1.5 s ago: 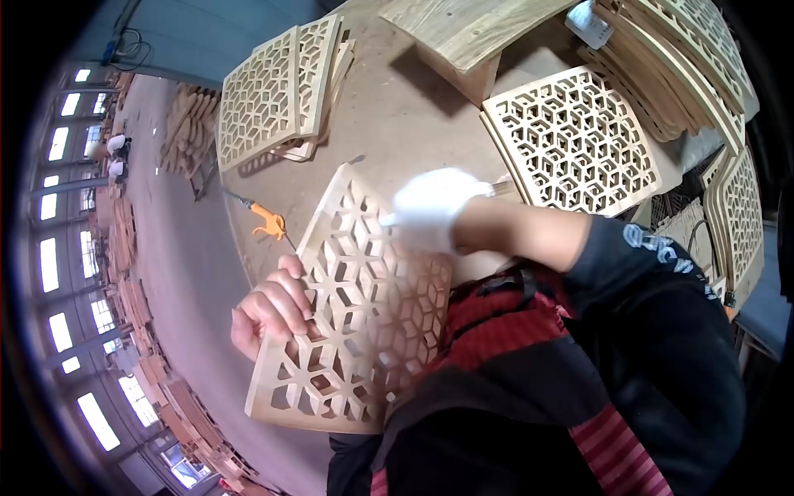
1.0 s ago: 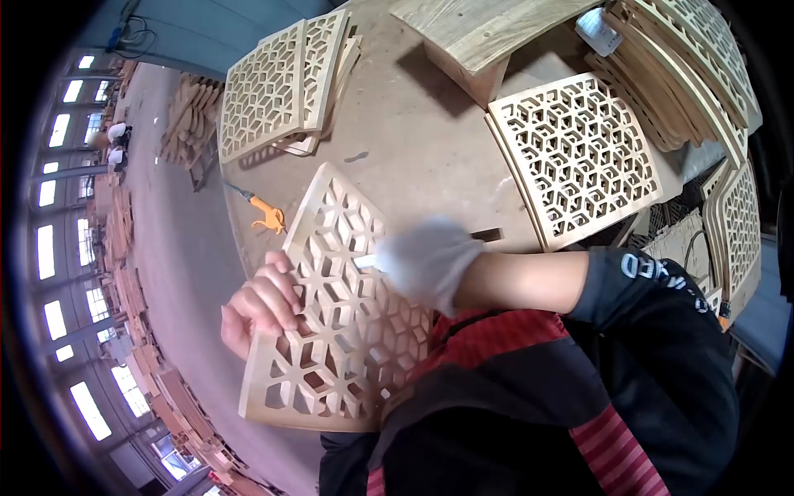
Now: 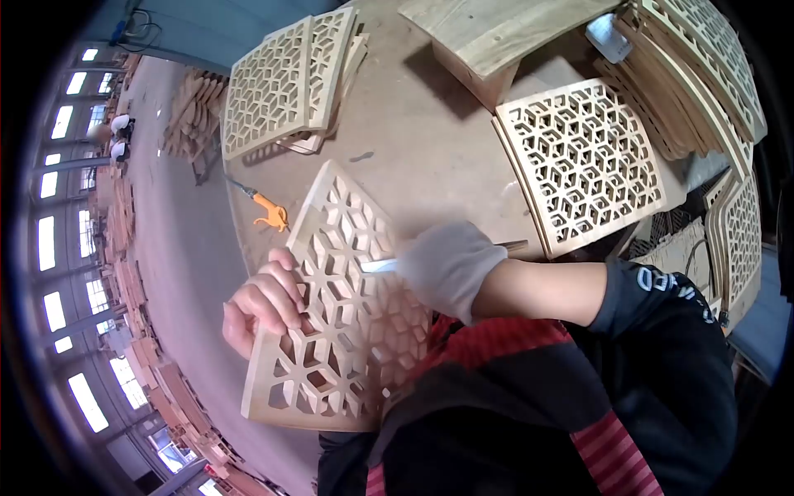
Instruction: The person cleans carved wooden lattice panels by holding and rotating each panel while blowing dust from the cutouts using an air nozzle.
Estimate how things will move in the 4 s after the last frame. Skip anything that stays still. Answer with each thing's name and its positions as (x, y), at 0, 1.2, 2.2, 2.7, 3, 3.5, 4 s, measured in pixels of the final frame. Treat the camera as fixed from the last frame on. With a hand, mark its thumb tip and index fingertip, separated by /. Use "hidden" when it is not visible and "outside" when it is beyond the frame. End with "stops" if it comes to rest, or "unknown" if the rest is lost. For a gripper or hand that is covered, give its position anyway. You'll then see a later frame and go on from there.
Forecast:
carved wooden lattice panel: (345, 308) (345, 317) (351, 319) (345, 326) stops
white-tipped wooden sanding stick: (440, 257) (451, 242) (418, 244) (443, 249) (452, 242) (436, 249) (430, 248)
left hand: (223, 300)/(281, 334) (217, 317)/(269, 346) (226, 307)/(291, 344) (219, 327)/(275, 356) (219, 329)/(273, 355) (222, 332)/(275, 361) (224, 322)/(274, 355)
right hand: (414, 272)/(419, 266) (440, 253)/(447, 254) (392, 264)/(398, 259) (436, 266)/(440, 263) (432, 254)/(446, 254) (411, 264)/(415, 261) (409, 263)/(415, 266)

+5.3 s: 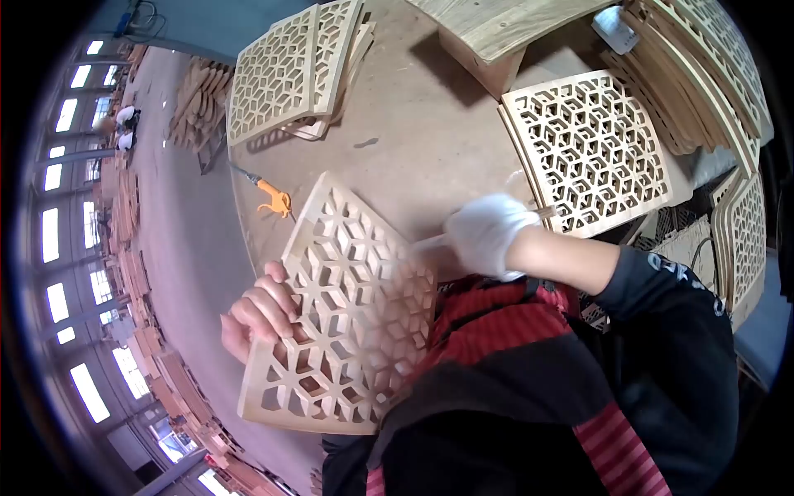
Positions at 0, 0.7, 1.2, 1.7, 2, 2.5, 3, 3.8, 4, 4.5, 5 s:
carved wooden lattice panel: (345, 312) (345, 323) (342, 317) (331, 328) (329, 337) (340, 344) (321, 300) (269, 358) (255, 372) (252, 371) (245, 368)
white-tipped wooden sanding stick: (481, 229) (413, 246) (431, 228) (418, 270) (391, 264) (418, 264) (374, 186) (336, 242) (331, 249) (324, 252) (321, 252)
left hand: (220, 311)/(272, 346) (224, 306)/(283, 343) (223, 297)/(283, 334) (217, 294)/(270, 329) (216, 296)/(276, 330) (264, 284)/(319, 310) (199, 219)/(250, 249) (183, 335)/(248, 345) (184, 343)/(245, 344) (195, 334)/(244, 336) (207, 339)/(232, 334)
right hand: (453, 245)/(464, 244) (378, 280)/(362, 269) (426, 256)/(414, 242) (404, 293)/(416, 285) (379, 314)/(357, 300) (370, 295)/(382, 290) (349, 228)/(363, 217) (283, 283)/(317, 265) (294, 273)/(331, 256) (288, 284)/(306, 266) (289, 275)/(318, 260)

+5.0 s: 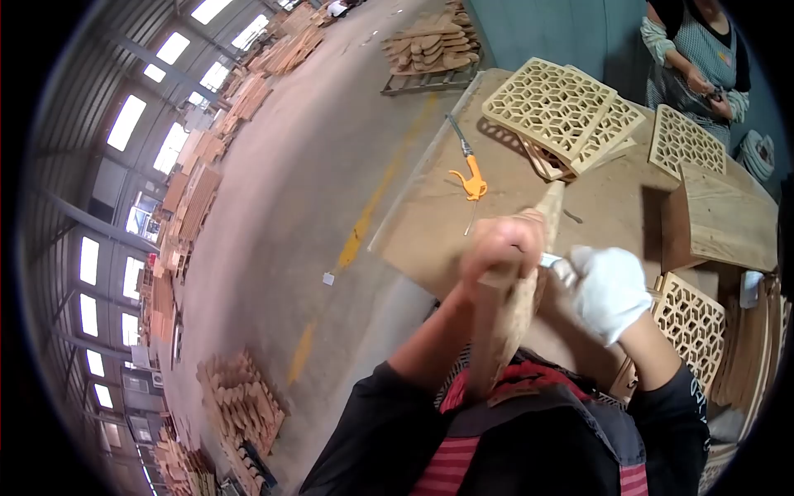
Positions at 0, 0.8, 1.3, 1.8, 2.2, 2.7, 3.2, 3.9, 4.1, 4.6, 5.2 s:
carved wooden lattice panel: (515, 298) (543, 290) (548, 293) (591, 316) (609, 319) (610, 311) (562, 292) (518, 280) (520, 276) (528, 274) (550, 272)
white-tipped wooden sanding stick: (593, 275) (608, 281) (610, 288) (603, 286) (610, 289) (632, 302) (651, 293) (610, 293) (615, 291) (626, 297) (672, 283)
left hand: (521, 251)/(523, 265) (461, 216)/(491, 271) (479, 213)/(510, 262) (544, 288)/(525, 316) (580, 293)/(548, 325) (564, 300)/(530, 335) (478, 237)/(471, 276) (407, 190)/(411, 224) (388, 183)/(394, 213) (402, 163)/(401, 185) (407, 185)/(406, 206)
right hand: (559, 266)/(577, 276) (584, 287)/(588, 284) (595, 294)/(599, 292) (568, 292)/(571, 283) (577, 295)/(576, 286) (600, 301)/(606, 304) (628, 287)/(638, 295) (607, 277)/(600, 290) (612, 277)/(603, 289) (627, 279)/(614, 296) (678, 263)/(661, 286)

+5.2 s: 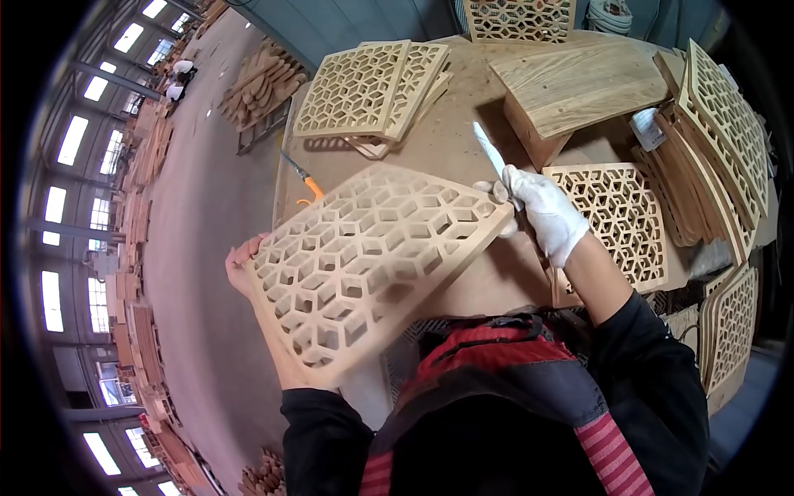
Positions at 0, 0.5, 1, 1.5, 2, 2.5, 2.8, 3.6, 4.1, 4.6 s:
carved wooden lattice panel: (370, 254) (370, 207) (380, 208) (393, 225) (396, 228) (393, 233) (390, 232) (368, 213) (357, 216) (396, 245)
white-tipped wooden sanding stick: (511, 186) (520, 184) (517, 185) (514, 181) (514, 181) (515, 178) (514, 167) (459, 147) (473, 195) (498, 254)
left hand: (236, 248)/(243, 265) (272, 251)/(283, 239) (258, 254)/(275, 245) (270, 247)/(285, 241) (278, 250)/(293, 242) (280, 258)/(290, 243) (267, 284)/(275, 265) (301, 284)/(306, 281) (303, 221)/(302, 214) (356, 222)/(354, 220)
right hand: (505, 162)/(500, 197) (517, 145)/(507, 162) (518, 150)/(510, 159) (514, 142)/(507, 151) (510, 143)/(505, 157) (511, 143)/(502, 156) (511, 125)/(500, 135) (468, 102)/(453, 124) (457, 177)/(466, 201) (484, 252)/(494, 258)

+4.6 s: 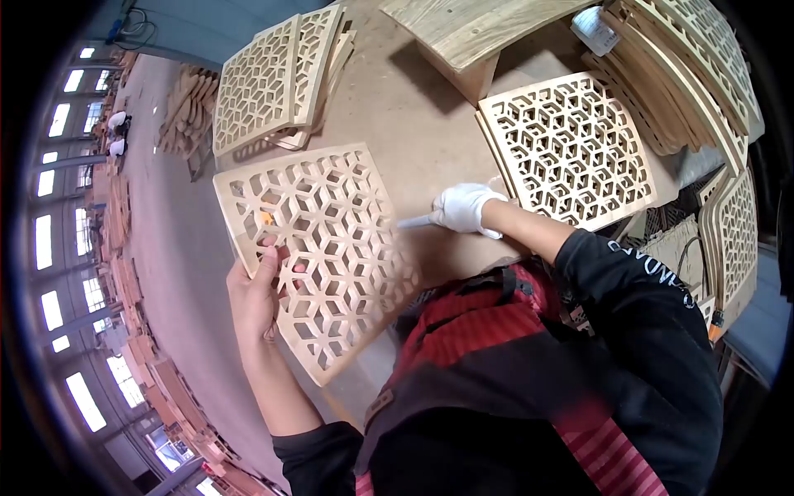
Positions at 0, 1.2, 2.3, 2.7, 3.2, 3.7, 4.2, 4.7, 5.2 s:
carved wooden lattice panel: (323, 250) (340, 240) (376, 218) (385, 216) (394, 212) (400, 206) (375, 230) (377, 227) (377, 224)
white-tipped wooden sanding stick: (449, 216) (440, 202) (466, 207) (467, 208) (490, 209) (470, 212) (503, 187) (477, 194) (475, 191)
left hand: (268, 245)/(273, 238) (311, 267)/(303, 221) (345, 245)/(343, 196) (351, 242)/(346, 193) (352, 238)/(348, 196) (362, 237)/(354, 190) (319, 267)/(312, 226) (331, 250)/(320, 216) (342, 249)/(329, 213)
right hand: (431, 220)/(447, 221) (423, 220)/(428, 221) (447, 219)/(453, 218) (441, 217)/(452, 217) (466, 214)/(473, 220) (444, 218)/(455, 221) (488, 191)/(493, 197) (458, 201)/(466, 203) (450, 199)/(456, 200)

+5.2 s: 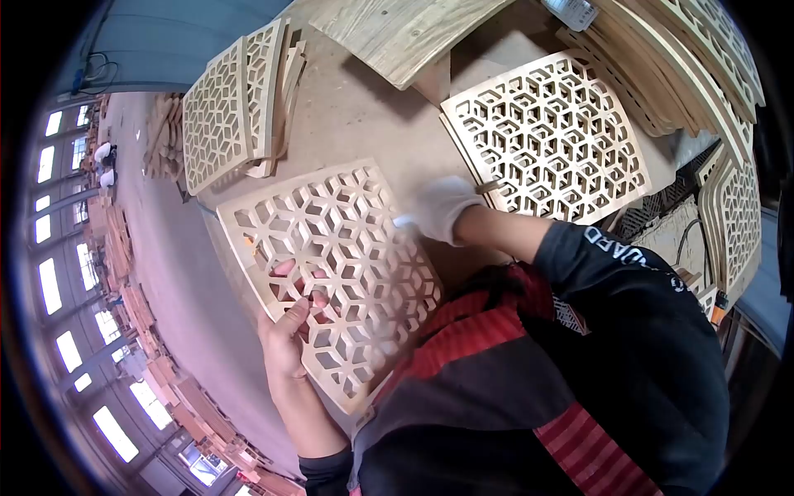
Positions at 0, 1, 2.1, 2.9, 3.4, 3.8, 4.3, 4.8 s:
carved wooden lattice panel: (337, 270) (351, 278) (351, 285) (350, 285) (350, 283) (348, 284) (345, 283) (331, 280)
white-tipped wooden sanding stick: (447, 205) (460, 221) (457, 219) (460, 221) (440, 226) (433, 229) (468, 200) (444, 205)
left hand: (306, 305)/(291, 265) (325, 316)/(306, 269) (326, 323)/(308, 274) (328, 324)/(308, 272) (328, 319)/(310, 270) (325, 322)/(307, 273) (284, 324)/(288, 283) (324, 379)/(302, 343)
right hand: (420, 217)/(428, 216) (438, 231)/(444, 231) (434, 231)/(439, 232) (443, 228)/(448, 228) (420, 232)/(425, 233) (422, 242)/(426, 242) (441, 204)/(457, 207) (426, 203)/(432, 203)

